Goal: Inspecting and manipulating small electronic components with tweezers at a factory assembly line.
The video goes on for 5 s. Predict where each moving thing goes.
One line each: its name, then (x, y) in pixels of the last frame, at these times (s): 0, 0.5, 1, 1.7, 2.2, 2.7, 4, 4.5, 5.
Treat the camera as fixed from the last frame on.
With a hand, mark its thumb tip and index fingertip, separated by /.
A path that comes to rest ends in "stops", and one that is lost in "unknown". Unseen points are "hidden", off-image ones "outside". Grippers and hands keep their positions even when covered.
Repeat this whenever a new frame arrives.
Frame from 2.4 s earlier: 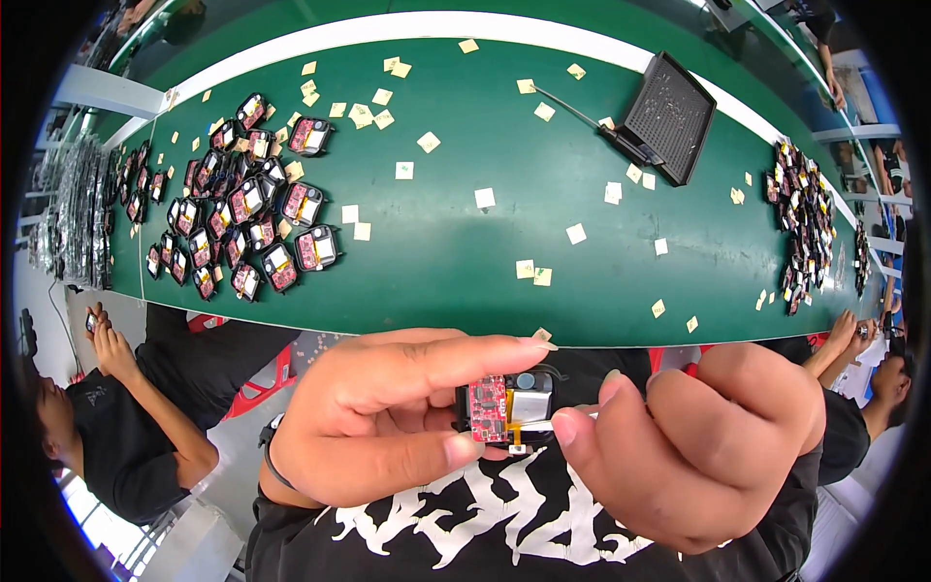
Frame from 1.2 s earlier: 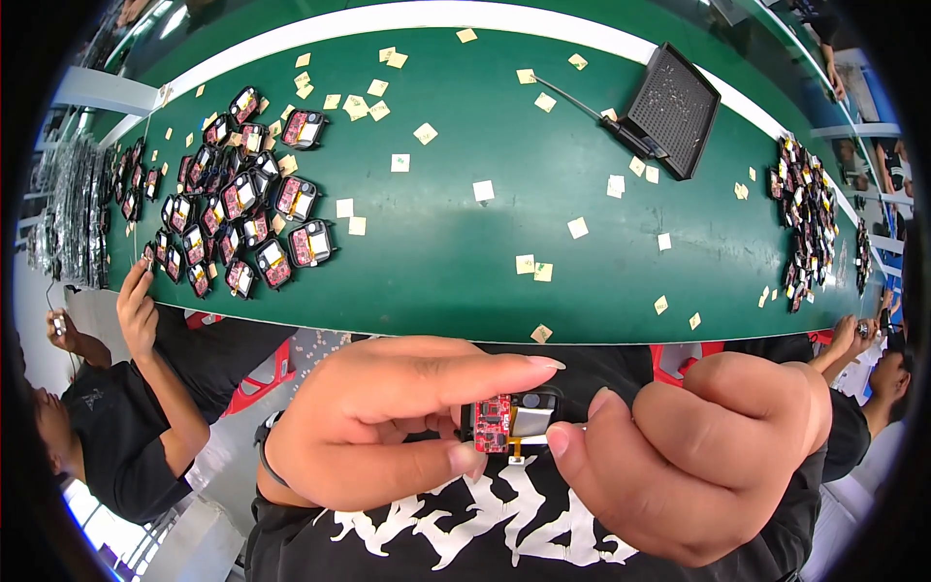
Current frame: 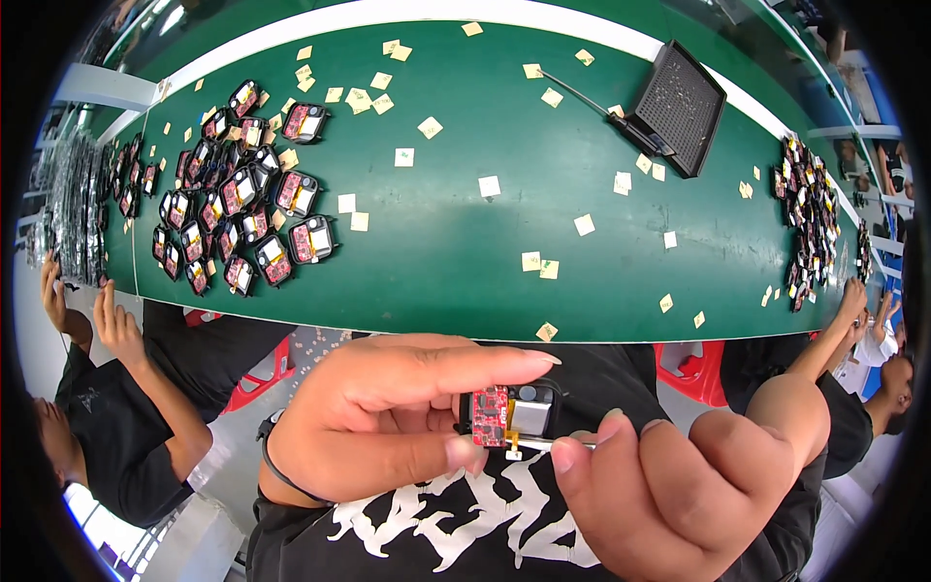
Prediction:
metal tweezers: (567, 442) (557, 440) (550, 442) (551, 434) (541, 435) (545, 432) (539, 432) stops
black casing with red circuit board: (509, 415) (498, 417) (495, 420) (499, 413) (500, 413) (500, 409) stops
left hand: (474, 460)/(540, 365) (463, 458)/(526, 362) (463, 458)/(526, 366) (466, 456)/(524, 363) (463, 459)/(522, 363) (464, 455)/(521, 361) (463, 451)/(515, 357) stops
right hand: (593, 467)/(609, 450) (614, 433)/(606, 423) (603, 429)/(596, 427) (611, 425)/(609, 419) (638, 455)/(606, 433) (653, 448)/(613, 431) (625, 434)/(618, 424) (607, 445)/(605, 433) (580, 417)/(569, 428)

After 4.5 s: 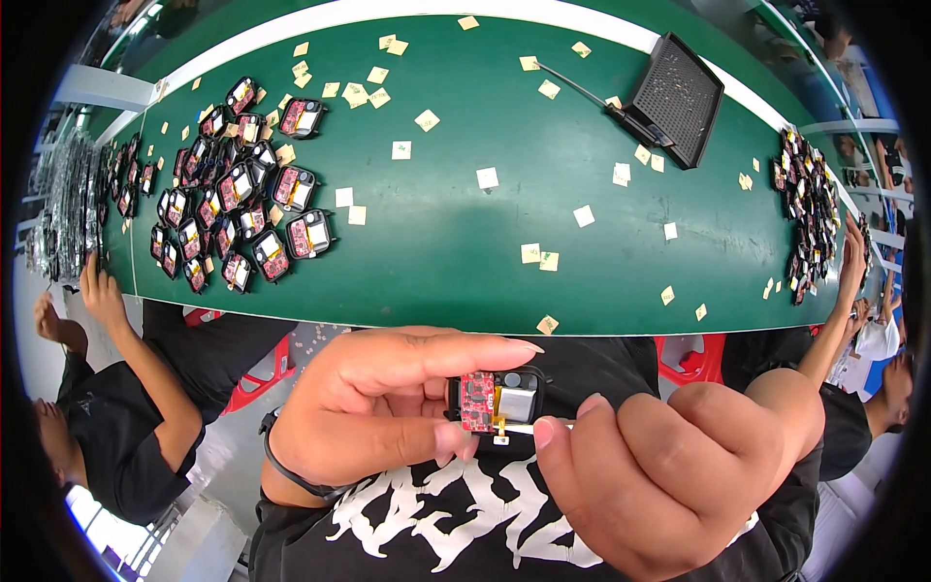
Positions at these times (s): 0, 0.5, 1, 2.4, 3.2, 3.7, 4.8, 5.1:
metal tweezers: (538, 428) (538, 426) (540, 421) (538, 427) (553, 429) (557, 421) (540, 424) (535, 430)
left hand: (465, 446)/(516, 348) (471, 444)/(519, 344) (470, 441)/(518, 342) (468, 448)/(518, 351) (468, 450)/(524, 346) (456, 409)/(517, 332) (442, 413)/(520, 334) (442, 416)/(518, 336)
right hand: (615, 439)/(613, 426) (588, 411)/(576, 421) (585, 418)/(577, 418) (583, 414)/(580, 420) (587, 421)/(570, 423) (626, 423)/(599, 409) (593, 430)/(581, 421) (583, 424)/(559, 429)

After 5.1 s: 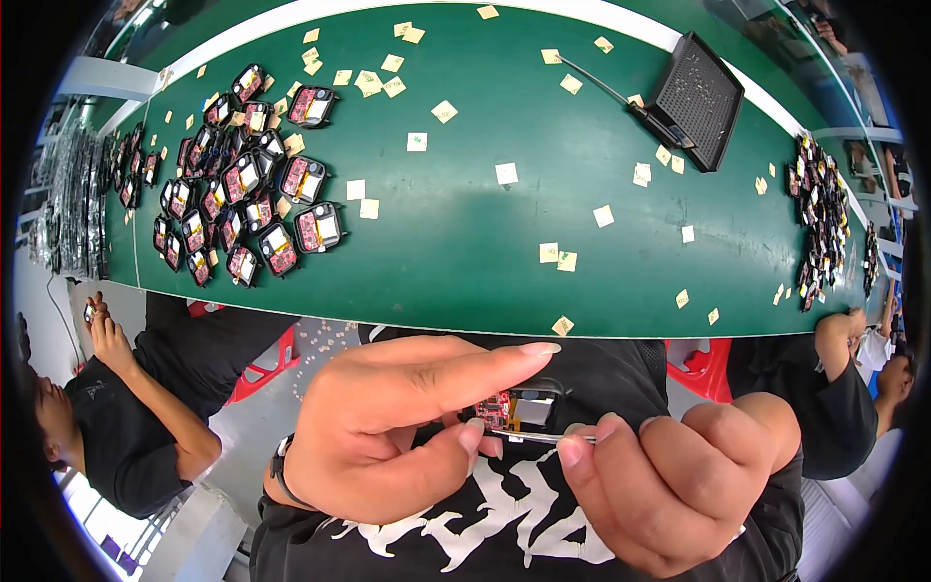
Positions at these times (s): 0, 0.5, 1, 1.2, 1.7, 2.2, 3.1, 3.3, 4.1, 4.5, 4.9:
metal tweezers: (553, 438) (565, 444) (549, 433) (548, 433) (623, 388) (605, 413) (550, 442) (550, 441) (531, 328) (520, 277) (498, 219)
black casing with red circuit board: (514, 407) (514, 405) (517, 409) (519, 414) (492, 393) (509, 403) (531, 426) (534, 427) (443, 325) (444, 319) (276, 248)
left hand: (456, 422)/(540, 344) (452, 421)/(534, 341) (446, 421)/(535, 358) (454, 418)/(529, 365) (471, 418)/(497, 340) (467, 418)/(522, 340) (442, 438)/(522, 385) (440, 436)/(521, 385) (434, 343)/(450, 278) (422, 352)/(432, 294) (268, 254)/(264, 217)
right hand: (600, 433)/(577, 438) (613, 446)/(596, 443) (602, 438)/(594, 435) (590, 432)/(577, 432) (648, 392)/(652, 375) (617, 414)/(624, 391) (595, 445)/(572, 442) (593, 440)/(570, 444) (602, 333)/(602, 287) (462, 318)/(466, 309) (478, 244)/(481, 242)

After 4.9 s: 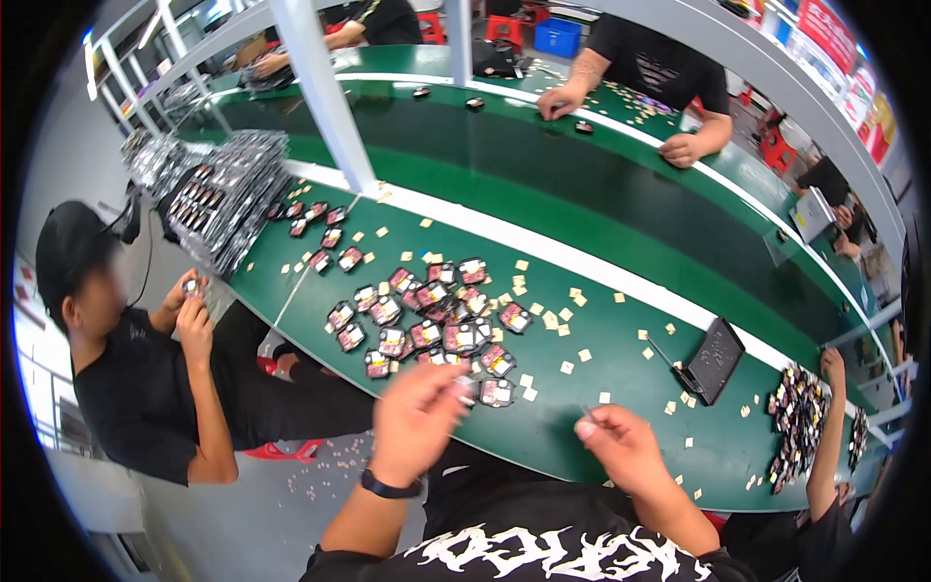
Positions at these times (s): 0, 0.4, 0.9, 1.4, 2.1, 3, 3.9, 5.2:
metal tweezers: (592, 418) (749, 441) (768, 391) (756, 396) (666, 442) (642, 446) (658, 455) (654, 458)
black casing with red circuit board: (464, 390) (363, 303) hidden hidden hidden hidden hidden hidden
left hand: (456, 390)/(464, 368) (371, 307)/(363, 294) (576, 423)/(565, 347) (687, 483)/(708, 465) (623, 441)/(631, 414) (617, 442)/(624, 434) (618, 448)/(631, 435) (610, 457)/(637, 433)
right hand: (579, 428)/(578, 428) (740, 438)/(744, 443) (757, 395)/(771, 400) (759, 403)/(764, 402) (670, 442)/(663, 429) (628, 448)/(636, 452) (637, 455)/(638, 438) (638, 454)/(639, 445)

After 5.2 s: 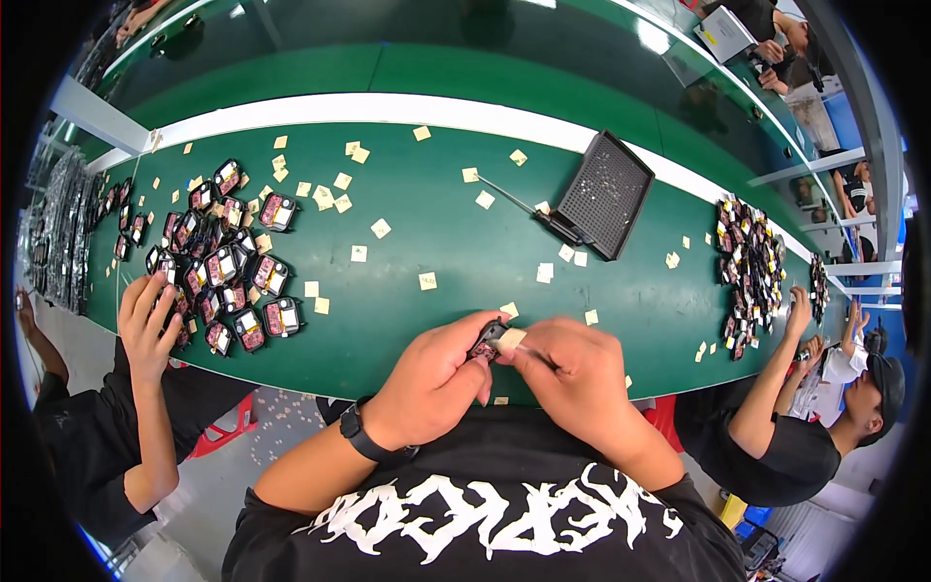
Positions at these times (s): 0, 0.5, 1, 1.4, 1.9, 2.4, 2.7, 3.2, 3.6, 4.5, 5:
metal tweezers: (540, 356) (531, 325) (519, 356) (509, 383) (508, 391) hidden hidden hidden hidden hidden (529, 355)
black casing with red circuit board: (489, 343) (489, 344) (479, 341) (484, 356) (467, 349) (470, 337) (418, 321) (193, 234) hidden hidden hidden
black casing with red circuit board: hidden hidden hidden hidden hidden hidden hidden hidden (694, 329) (494, 324) (488, 316)
small yellow adhesive backing square: (511, 340) (512, 327) (514, 314) (603, 322) (682, 327) (733, 330) (713, 355) stops
left hand: (472, 364)/(507, 321) (471, 369)/(507, 323) (467, 362)/(500, 308) (469, 376)/(508, 323) (459, 363)/(493, 316) (474, 348)/(489, 313) (411, 327)/(414, 305) (206, 245)/(191, 230) (396, 338)/(402, 292) (485, 334)/(494, 296) (479, 332)/(483, 292)
right hand: (514, 354)/(512, 340) (501, 335)/(512, 329) (509, 340)/(510, 328) (527, 360)/(503, 354) (495, 395)/(478, 347) (706, 327)/(718, 312) (710, 340)/(723, 327) (720, 349)/(729, 340) (686, 355)/(699, 350) (527, 348)/(547, 396) (516, 350)/(519, 354)

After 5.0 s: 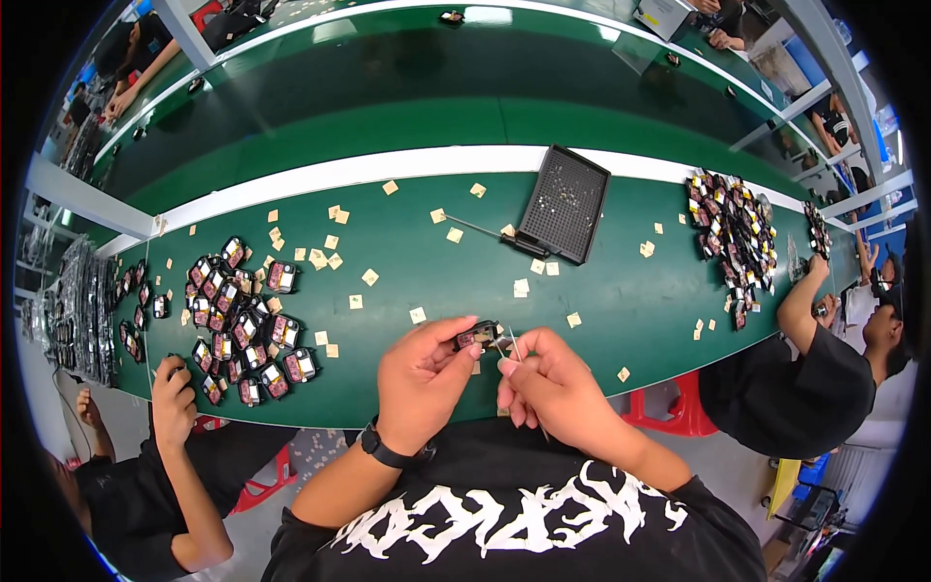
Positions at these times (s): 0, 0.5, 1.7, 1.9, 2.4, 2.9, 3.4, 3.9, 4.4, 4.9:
metal tweezers: (519, 364) (517, 349) (514, 345) (517, 343) (530, 324) hidden hidden hidden (550, 363) (533, 376)
black casing with red circuit board: (477, 336) (472, 335) (474, 338) (478, 340) (481, 346) (479, 387) (205, 313) hidden hidden hidden
black casing with red circuit board: hidden hidden hidden hidden hidden hidden hidden (726, 289) (564, 349) (488, 340)
left hand: (471, 351)/(469, 316) (469, 347)/(467, 322) (473, 352)/(468, 338) (470, 354)/(468, 338) (473, 367)/(478, 341) (459, 409)/(479, 367) (215, 316)/(207, 303) (228, 307)/(211, 289) (523, 360)/(531, 323) (491, 354)/(488, 321)
right hand: (506, 362)/(511, 365) (495, 357)/(513, 359) (489, 347)/(492, 347) (487, 350)/(493, 347) (487, 349)/(490, 341) (709, 305)/(720, 289) (727, 304)/(734, 284) (726, 305)/(728, 287) (595, 378)/(588, 358) (516, 370)/(518, 369)

